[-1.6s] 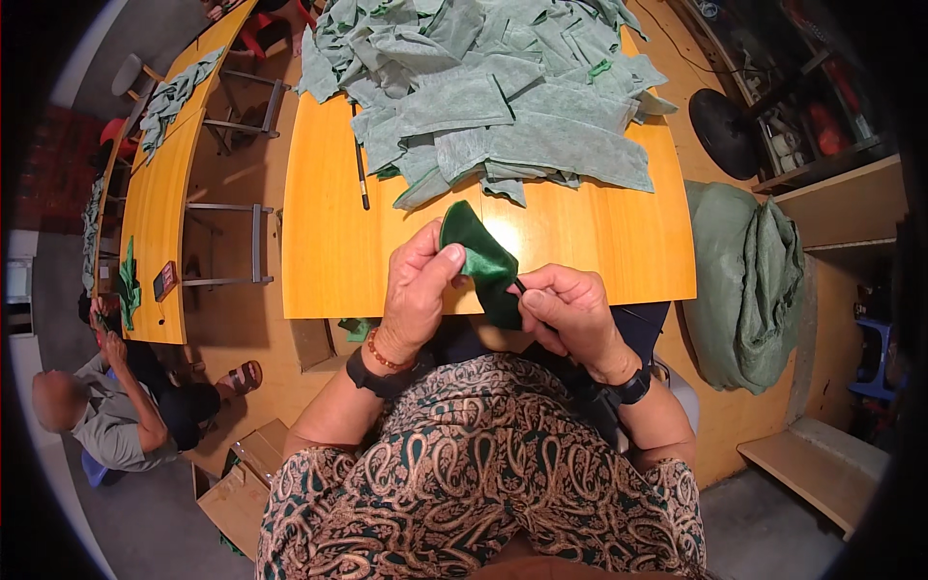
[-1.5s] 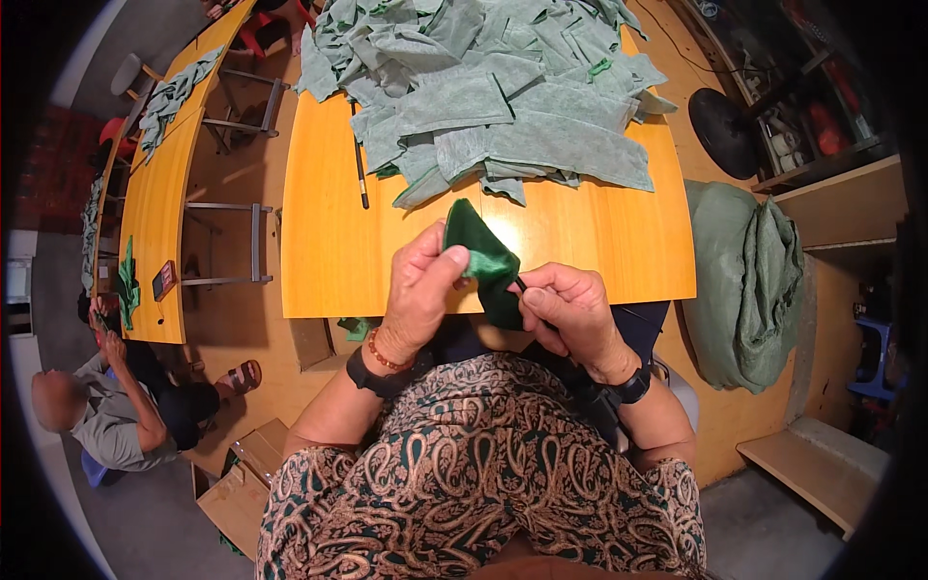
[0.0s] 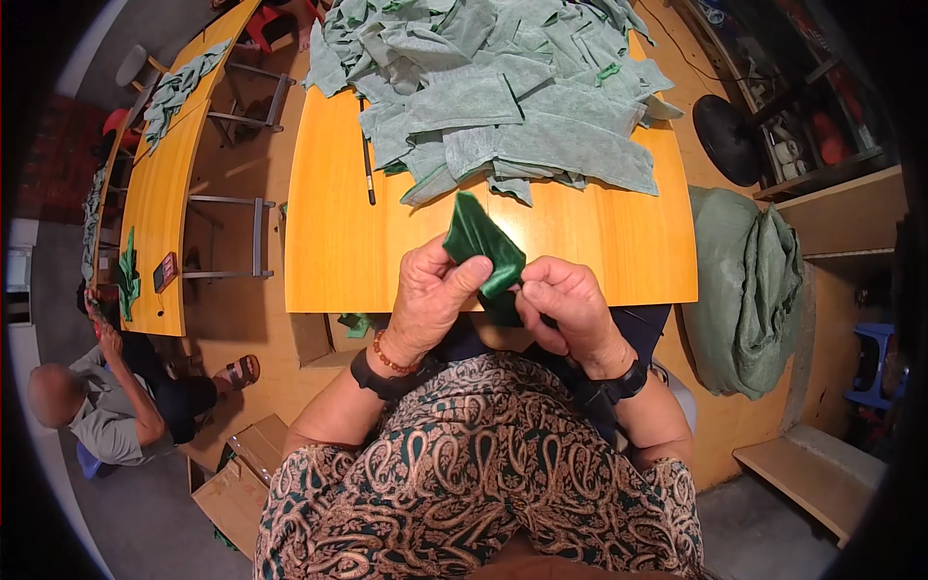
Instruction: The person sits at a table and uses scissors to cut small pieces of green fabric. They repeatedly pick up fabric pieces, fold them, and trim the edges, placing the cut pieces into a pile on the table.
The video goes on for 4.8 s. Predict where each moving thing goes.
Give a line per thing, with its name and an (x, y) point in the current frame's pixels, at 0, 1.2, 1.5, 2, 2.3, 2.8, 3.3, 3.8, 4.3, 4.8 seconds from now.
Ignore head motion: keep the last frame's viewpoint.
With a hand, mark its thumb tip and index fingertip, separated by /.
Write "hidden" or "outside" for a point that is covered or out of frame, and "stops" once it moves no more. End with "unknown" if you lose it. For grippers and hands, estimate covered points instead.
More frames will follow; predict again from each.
dark green velvet fabric piece: (487, 252) (476, 271) (474, 270) (433, 294) (239, 303) hidden hidden hidden hidden hidden
thin black stick: (515, 289) (502, 306) hidden hidden hidden (551, 147) (533, 224) (541, 216) (469, 207) (477, 206)
pale green fabric strip: (580, 154) (580, 154) (580, 154) (580, 154) (580, 154) (527, 180) (503, 236) (497, 276) (492, 296) (466, 293)
left hand: (484, 260)/(492, 246) (462, 266)/(450, 279) (438, 252)/(449, 252) (390, 272)/(401, 272) (182, 285)/(197, 278) (263, 274)/(267, 273) (429, 272)/(444, 262) (447, 244)/(459, 224) (463, 242)/(472, 228) (452, 233)/(457, 228)
right hand: (532, 287)/(515, 290) (509, 308)/(501, 305) (516, 313)/(510, 303) (489, 320)/(479, 311) (545, 208)/(548, 173) (559, 188)/(569, 187) (534, 247)/(545, 249) (546, 257)/(541, 241) (487, 233)/(490, 221) (485, 235)/(498, 227)

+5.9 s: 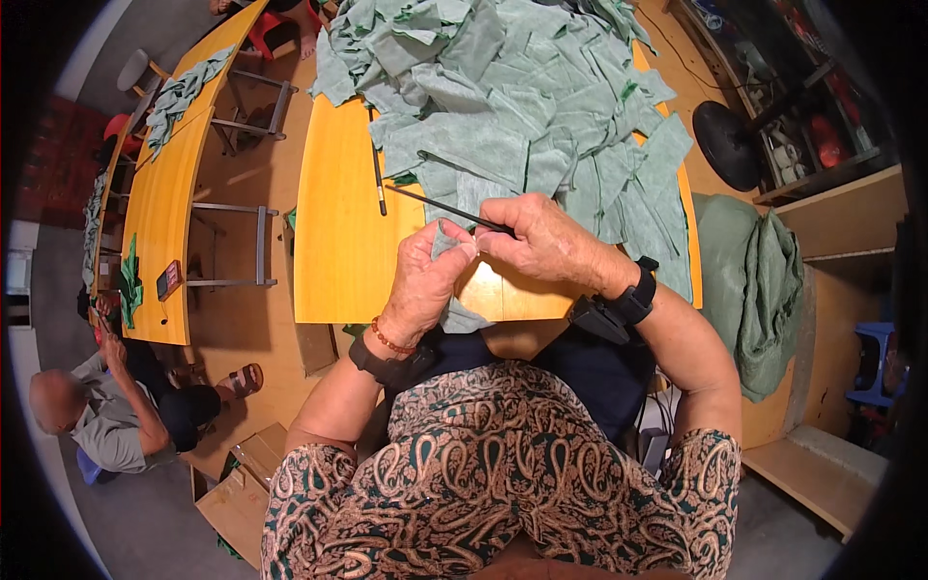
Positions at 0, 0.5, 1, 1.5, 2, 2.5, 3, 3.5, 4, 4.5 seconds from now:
thin black stick: (464, 215) (486, 193) (485, 226) (479, 216) (490, 212) (473, 220) (482, 222) (485, 215) (500, 205) (505, 188)
pale green fabric strip: (452, 290) (461, 295) (439, 299) (450, 296) (456, 298) (430, 263) (430, 275) (432, 277) (437, 279) (429, 271)
left hand: (472, 246)/(472, 246) (484, 239)/(482, 241) (475, 258)/(485, 256) (475, 243)/(478, 239) (484, 254)/(486, 251) (451, 218)/(452, 221) (450, 223)/(449, 225) (453, 221)/(454, 222) (461, 224)/(460, 223) (458, 225)/(463, 221)
right hand: (485, 238)/(500, 235) (507, 239)/(515, 235) (505, 257)/(506, 249) (495, 247)/(495, 236) (506, 246)/(511, 246) (486, 242)/(492, 223) (487, 247)/(494, 226) (493, 241)/(503, 231) (503, 236)/(512, 233) (503, 226)/(512, 228)

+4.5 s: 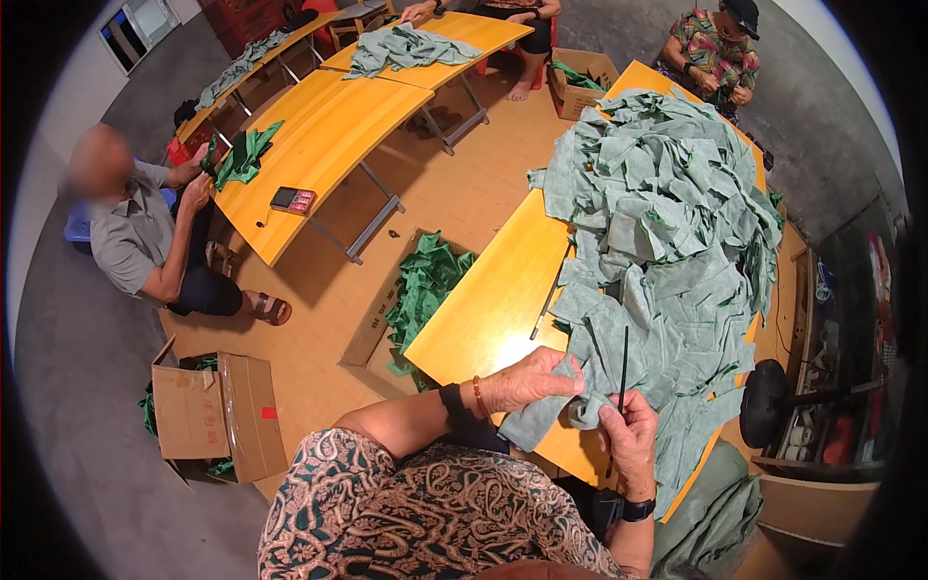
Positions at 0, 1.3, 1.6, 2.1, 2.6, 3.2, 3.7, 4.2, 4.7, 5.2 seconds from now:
thin black stick: (622, 386) (639, 342) (613, 356) (698, 383) (812, 398) (791, 505) (759, 516) (733, 523) (739, 542) (711, 427)
pale green fabric strip: (545, 406) (567, 387) (579, 398) (663, 424) (775, 396) (794, 466) (710, 550) (723, 518) stops
left hand: (581, 389)/(582, 385) (575, 349)/(586, 336) (588, 372)/(588, 353) (581, 382)/(579, 372) (562, 379)/(569, 360) (561, 368)/(567, 354) (556, 363)/(558, 348) (552, 361)/(554, 348) (559, 366)/(564, 353) (571, 394)/(576, 383)
right hand: (604, 408)/(608, 411) (618, 368)/(619, 361) (599, 382)/(601, 373) (683, 403)/(670, 393) (811, 392)/(802, 383) (811, 479)/(804, 484) (737, 556)/(734, 559) (731, 514)/(723, 519) (767, 527)/(764, 522) (687, 444)/(697, 433)

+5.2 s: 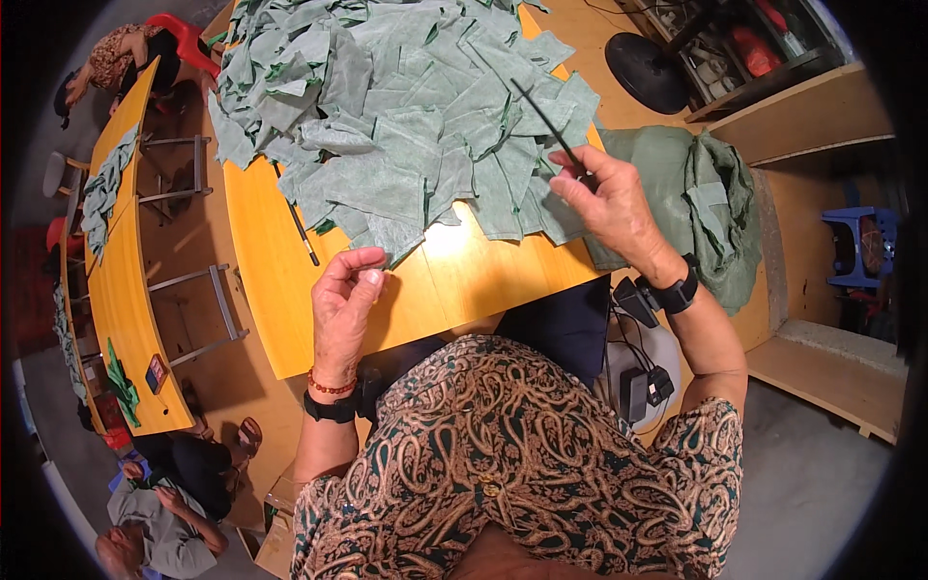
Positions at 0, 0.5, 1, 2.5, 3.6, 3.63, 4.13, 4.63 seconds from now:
thin black stick: (563, 145) (456, 123) (478, 126) (421, 228) (427, 230) (425, 230) (430, 231) (439, 253)
pale green fabric strip with dark green lining: (500, 186) (486, 190) (471, 234) (381, 251) (426, 315) (424, 317) (419, 296) (372, 298)
left hand: (378, 273)/(378, 257) (402, 279)/(401, 262) (418, 249)/(403, 166) (354, 236)/(366, 227) (409, 267)/(408, 271) (409, 268)/(408, 272) (407, 275)/(398, 270) (351, 261)/(357, 244)
right hand: (553, 186)/(556, 165) (472, 152)/(484, 149) (465, 190)/(455, 181) (409, 248)/(409, 257) (416, 272)/(423, 271) (417, 274)/(424, 273) (420, 276)/(427, 271) (443, 264)/(429, 269)

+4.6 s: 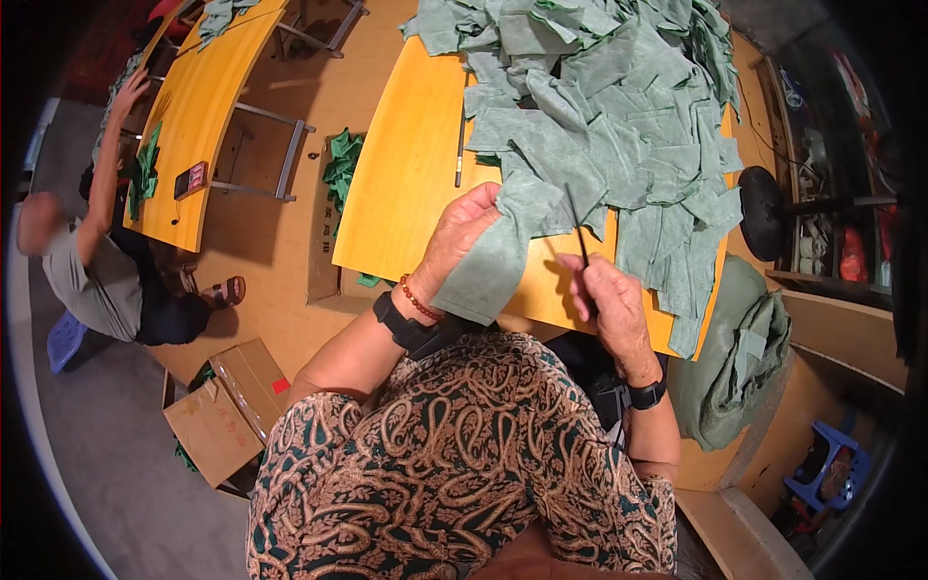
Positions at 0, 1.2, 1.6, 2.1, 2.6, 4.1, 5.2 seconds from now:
thin black stick: (584, 258) (554, 273) (555, 279) (564, 280) (566, 271) (559, 270) (556, 267)
pale green fabric strip with dark green lining: (496, 254) (515, 253) (527, 260) (524, 231) (525, 231) (527, 248) (512, 248)
left hand: (507, 210)/(519, 200) (519, 208)/(531, 210) (531, 209)/(544, 207) (506, 171)/(529, 175) (530, 181)/(548, 194) (543, 198)/(569, 217) (540, 201)/(562, 227)
right hand: (585, 269)/(562, 263) (562, 291)/(545, 274) (563, 288)/(537, 275) (579, 306)/(558, 283) (578, 289)/(556, 268) (564, 282)/(547, 265) (570, 277)/(551, 275)

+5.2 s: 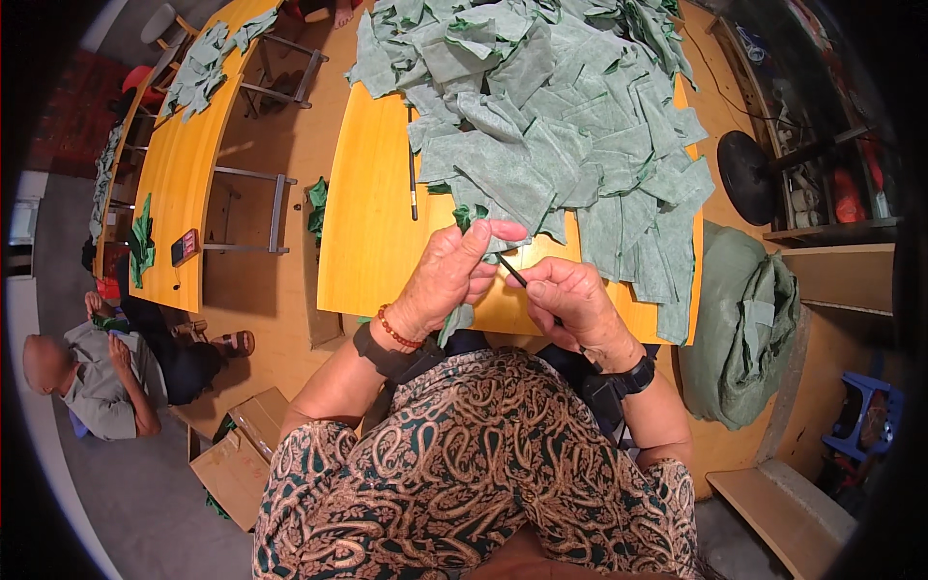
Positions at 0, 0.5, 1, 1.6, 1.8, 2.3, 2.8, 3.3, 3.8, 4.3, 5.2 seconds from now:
thin black stick: (519, 278) (518, 276) (523, 284) (517, 279) (507, 270) (480, 254) (505, 269) (499, 270) (490, 252) (530, 261) (506, 276)
pale green fabric strip with dark green lining: (471, 268) (457, 256) (461, 249) (476, 251) (485, 255) (462, 237) (437, 238) (445, 231) (464, 239) (450, 234) (454, 237)
left hand: (485, 219)/(519, 238) (449, 207)/(454, 216) (453, 205)/(454, 215) (471, 210)/(463, 221) (475, 210)/(479, 210) (443, 211)/(467, 191) (416, 198)/(452, 188) (437, 201)/(464, 187) (451, 209)/(489, 211) (436, 195)/(470, 191) (442, 206)/(461, 193)
right hand: (534, 285)/(516, 286) (529, 281)/(514, 269) (539, 296)/(519, 282) (531, 288)/(510, 275) (517, 277)/(499, 267) (487, 262)/(487, 264) (526, 287)/(506, 273) (516, 280)/(498, 270) (496, 264)/(483, 247) (550, 274)/(529, 257) (520, 290)/(502, 276)

